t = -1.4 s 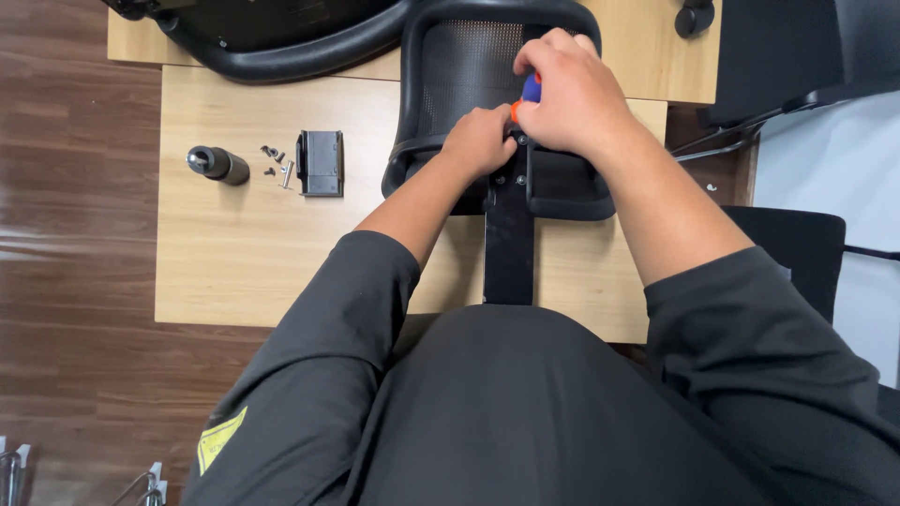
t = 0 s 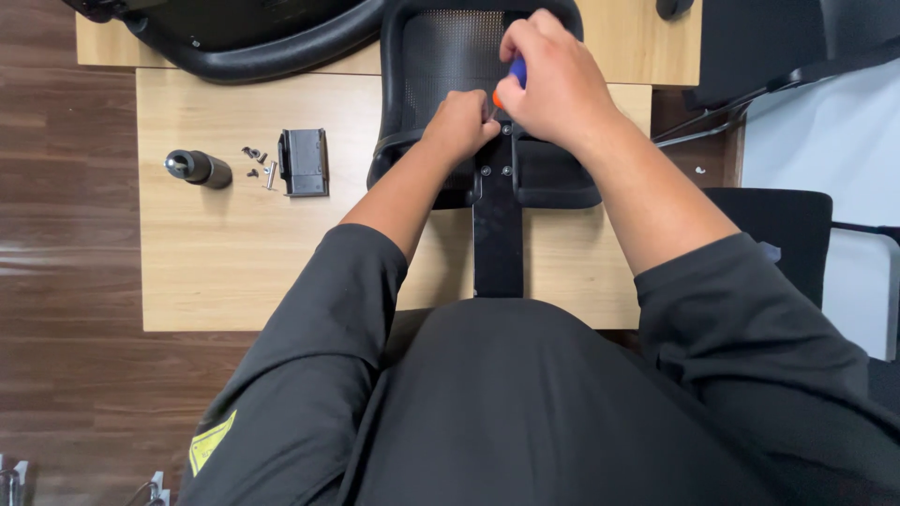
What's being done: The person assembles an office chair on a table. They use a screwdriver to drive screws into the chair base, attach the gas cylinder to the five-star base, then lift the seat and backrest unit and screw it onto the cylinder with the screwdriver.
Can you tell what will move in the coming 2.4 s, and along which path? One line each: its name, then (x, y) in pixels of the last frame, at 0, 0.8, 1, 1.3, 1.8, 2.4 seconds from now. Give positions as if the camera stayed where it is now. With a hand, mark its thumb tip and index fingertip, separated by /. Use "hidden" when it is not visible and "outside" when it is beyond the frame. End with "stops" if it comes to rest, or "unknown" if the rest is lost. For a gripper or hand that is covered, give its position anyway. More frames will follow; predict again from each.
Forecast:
orange and blue screwdriver: (509, 84) (555, 102) (552, 103) (550, 102) (540, 100) (538, 107)
left hand: (495, 126)/(484, 117) (281, 203)/(271, 204) (281, 206)/(271, 209) (289, 205)/(276, 208) (302, 167)/(292, 155) (514, 145)/(521, 121)
right hand: (509, 78)/(515, 60) (572, 77)/(579, 73) (570, 76)/(579, 73) (558, 57)/(587, 67) (541, 53)/(565, 53) (538, 91)/(540, 72)

